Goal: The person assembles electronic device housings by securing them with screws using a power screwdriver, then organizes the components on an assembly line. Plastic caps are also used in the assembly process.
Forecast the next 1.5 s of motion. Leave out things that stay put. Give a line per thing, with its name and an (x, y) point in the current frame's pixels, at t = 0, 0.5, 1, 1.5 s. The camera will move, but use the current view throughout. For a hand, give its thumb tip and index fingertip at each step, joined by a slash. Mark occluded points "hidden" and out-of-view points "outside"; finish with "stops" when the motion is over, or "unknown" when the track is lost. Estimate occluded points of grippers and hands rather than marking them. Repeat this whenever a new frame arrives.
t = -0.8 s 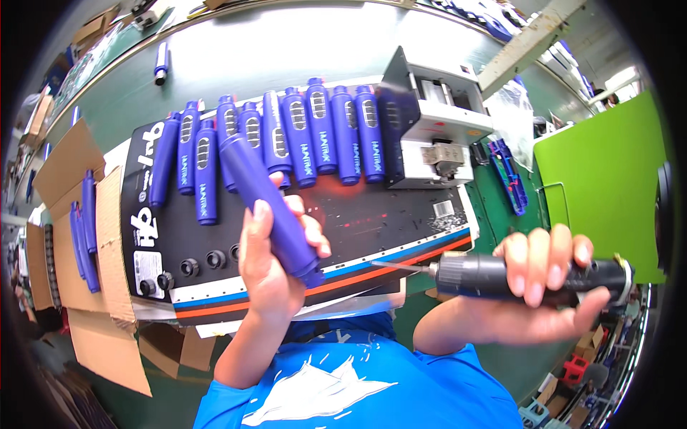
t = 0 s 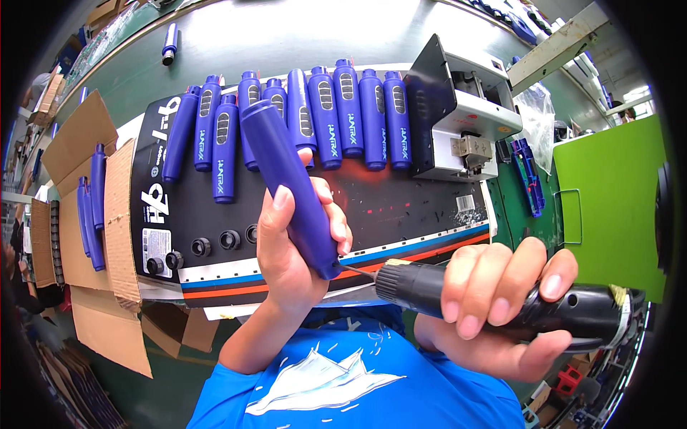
blue cylindrical device housing: (290, 188) (255, 212) (160, 251) (178, 242)
black electric screwdriver: (499, 302) (463, 331) (297, 271) (406, 241)
left hand: (272, 188)/(309, 155) (239, 221)/(273, 177) (200, 260)/(174, 197) (213, 224)/(194, 222)
right hand: (564, 357)/(556, 284) (521, 402)/(530, 310) (261, 319)/(257, 271) (343, 269)/(365, 170)

